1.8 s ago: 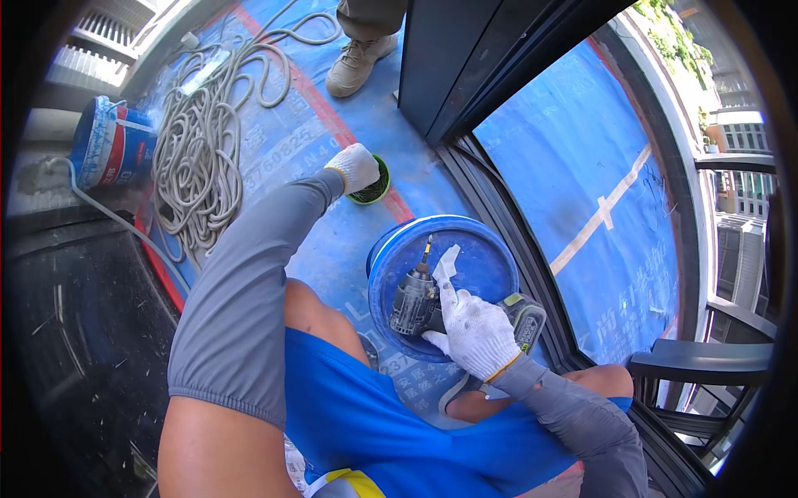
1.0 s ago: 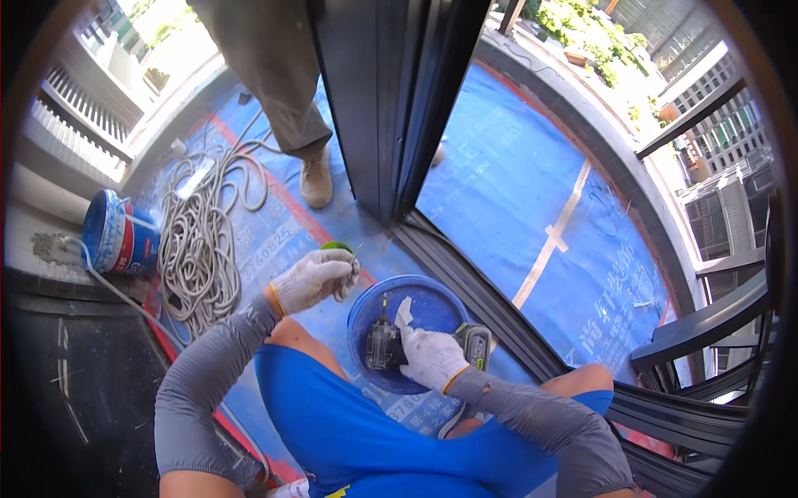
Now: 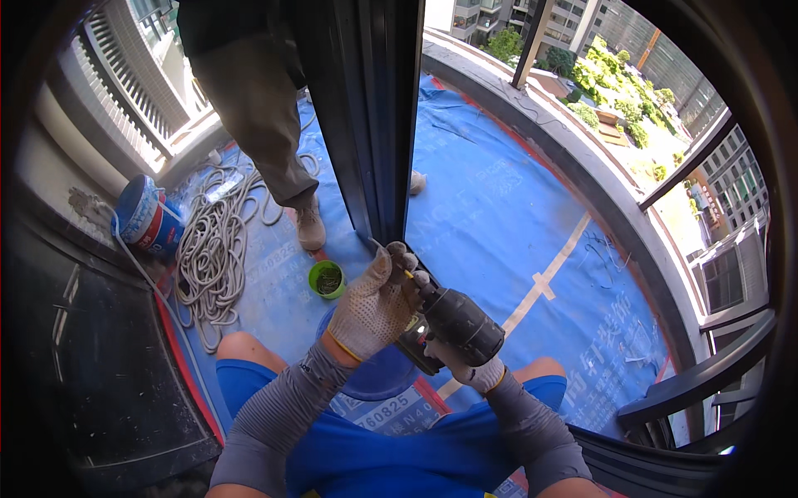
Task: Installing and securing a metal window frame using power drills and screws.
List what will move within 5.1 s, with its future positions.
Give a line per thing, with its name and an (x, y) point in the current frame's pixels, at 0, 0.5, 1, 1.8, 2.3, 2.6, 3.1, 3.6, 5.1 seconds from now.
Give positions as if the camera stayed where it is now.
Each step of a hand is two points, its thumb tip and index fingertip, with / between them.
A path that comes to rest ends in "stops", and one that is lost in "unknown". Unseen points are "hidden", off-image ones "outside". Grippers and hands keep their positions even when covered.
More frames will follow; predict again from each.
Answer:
black cordless impact driver: (451, 334) (464, 324) (483, 155) (473, 136) (472, 130) (473, 126) (470, 122) (465, 119) (460, 110)
metal screw: (379, 247) (393, 235) (417, 38) (414, 42) (410, 36) (409, 37) (396, 29) stops
left hand: (375, 250)/(398, 249) (399, 249)/(421, 251) (414, 44)/(442, 48) (405, 44)/(426, 46) (402, 39)/(425, 41) (398, 40)/(423, 41) (357, 60)/(273, 37) (365, 77)/(289, 43) (358, 79)/(289, 44)
right hand: (427, 349)/(425, 321) (440, 338)/(437, 327) (465, 145)/(473, 124) (456, 123)/(462, 108) (453, 121)/(457, 108) (453, 118)/(454, 111) (448, 118)/(448, 107) (446, 108)/(445, 105) (437, 115)/(435, 96)

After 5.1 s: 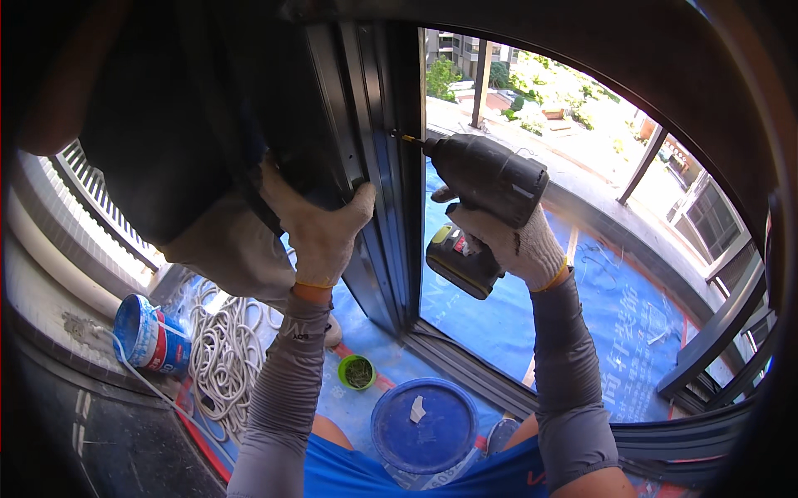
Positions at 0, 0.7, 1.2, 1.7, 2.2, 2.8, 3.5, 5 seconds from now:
black cordless impact driver: (480, 209) (472, 196) (496, 200) (444, 402) (451, 435) (453, 440) (452, 446) (408, 420)
left hand: (363, 188)/(275, 155) (354, 184)/(270, 152) (362, 186)/(282, 150) (344, 352)/(342, 348) (333, 356)/(336, 355) (353, 365)/(352, 363) (344, 370)/(333, 373) (411, 369)/(405, 373)
right hand: (461, 221)/(451, 197) (451, 214)/(448, 173) (479, 244)/(469, 213) (439, 421)/(433, 398) (435, 455)/(429, 427) (430, 454)/(428, 429) (429, 455)/(428, 430) (420, 441)/(415, 419)

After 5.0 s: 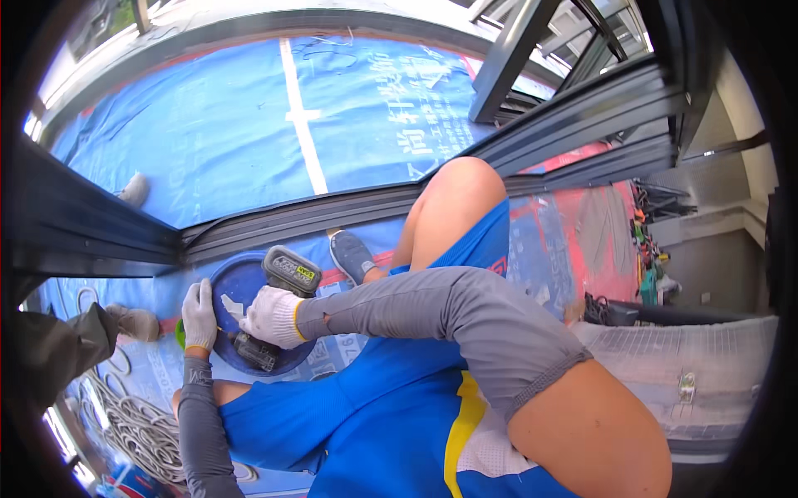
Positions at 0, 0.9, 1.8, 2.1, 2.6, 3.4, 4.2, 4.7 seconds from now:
black cordless impact driver: (272, 317) (267, 315) (274, 315) (274, 317) (273, 316) (319, 290) stops
left hand: (207, 280)/(211, 287) (200, 276)/(206, 287) (206, 275)/(209, 288) (207, 275)/(210, 287) (208, 276)/(210, 273) (200, 274)/(201, 265) (203, 293)/(202, 275) (226, 271)/(217, 292)
right hand: (279, 331)/(255, 318) (256, 330)/(256, 322) (264, 329)/(252, 317) (268, 333)/(264, 323) (290, 339)/(270, 323) (652, 222)/(646, 208) (691, 68)/(679, 48) (666, 64)/(660, 48)

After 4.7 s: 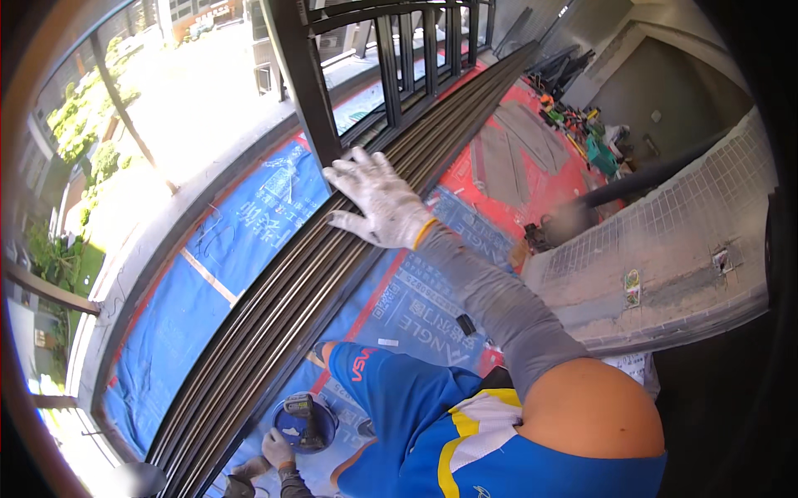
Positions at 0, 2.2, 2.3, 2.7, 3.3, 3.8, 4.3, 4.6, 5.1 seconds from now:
red cordless drill: hidden (705, 208) (705, 208) (705, 208) (705, 208) (705, 208) (626, 145) (607, 111) (615, 100)
left hand: (272, 431)/(276, 438) (556, 134)/(552, 137) (551, 133)/(548, 136) (565, 129)/(562, 131) (661, 168)/(657, 171) (671, 183)/(667, 181) (617, 143)/(617, 143) (601, 116)/(602, 122) (589, 118)/(585, 123)
right hand: (330, 220)/(331, 170) (619, 161)/(622, 165) (620, 161)/(625, 165) (666, 170)/(665, 175) (637, 169)/(633, 176) (600, 136)/(595, 141) (573, 121)/(566, 126) (597, 114)/(606, 121) (581, 112)/(579, 120)

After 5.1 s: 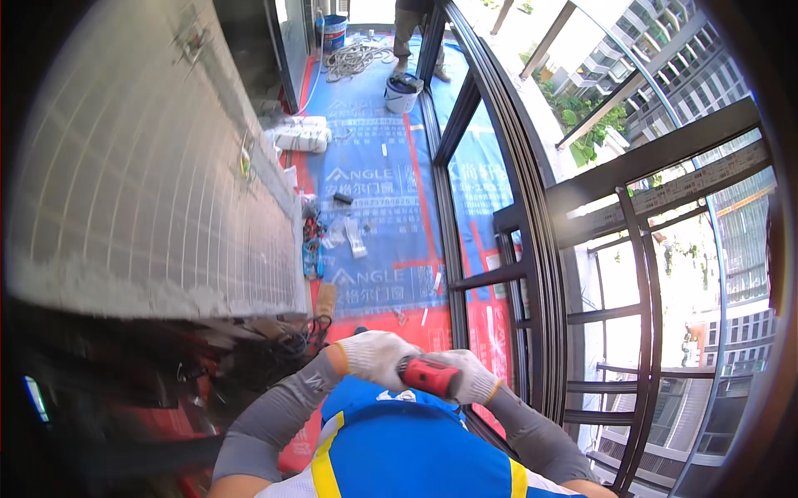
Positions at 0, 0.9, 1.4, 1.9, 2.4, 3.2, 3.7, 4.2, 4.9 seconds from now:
red cordless drill: (429, 376) (440, 46) (437, 20) (436, 21) (439, 31) (435, 24) stops
left hand: (408, 387)/(408, 371) (348, 94)/(344, 96) (401, 48)/(399, 52) (414, 45)/(410, 47) (430, 51)/(421, 38) stops
right hand: (428, 393)/(422, 367) (432, 107)/(433, 104) (428, 62)/(430, 64) (428, 44)/(429, 46) (432, 48)/(433, 45) (437, 40)/(439, 40) (437, 43)/(440, 43) (438, 43)/(440, 43) (441, 47)/(443, 48)

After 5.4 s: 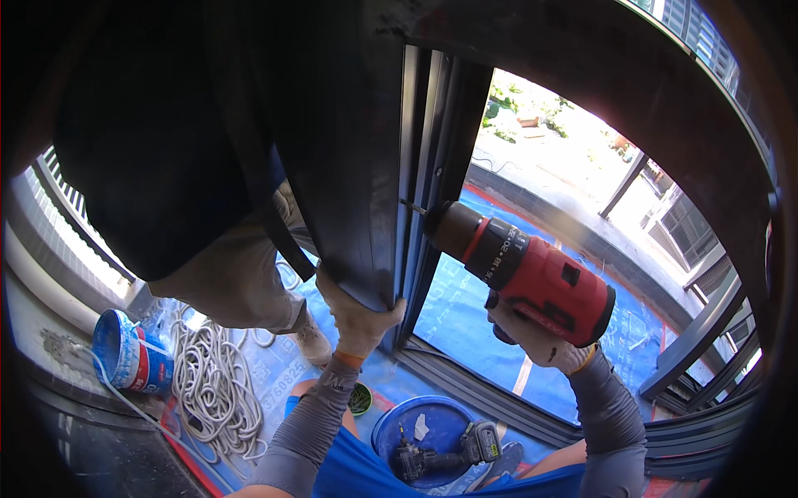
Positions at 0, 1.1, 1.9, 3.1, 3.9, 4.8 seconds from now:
red cordless drill: (531, 279) (608, 317) (431, 370) (428, 373) (423, 374) (418, 374)
white bucket with blue lid: (425, 442) (425, 442) (425, 442) (423, 444) (400, 462) (400, 462)
left hand: (399, 299)/(330, 261) (390, 290)/(323, 252) (357, 290)/(316, 256) (421, 413)/(403, 410) (372, 310)/(326, 282) (370, 312)/(344, 294)
right hand: (492, 317)/(493, 304) (574, 338)/(564, 319) (422, 387)/(420, 379) (419, 386)/(418, 379) (411, 386)/(408, 384) (405, 385)/(404, 384)

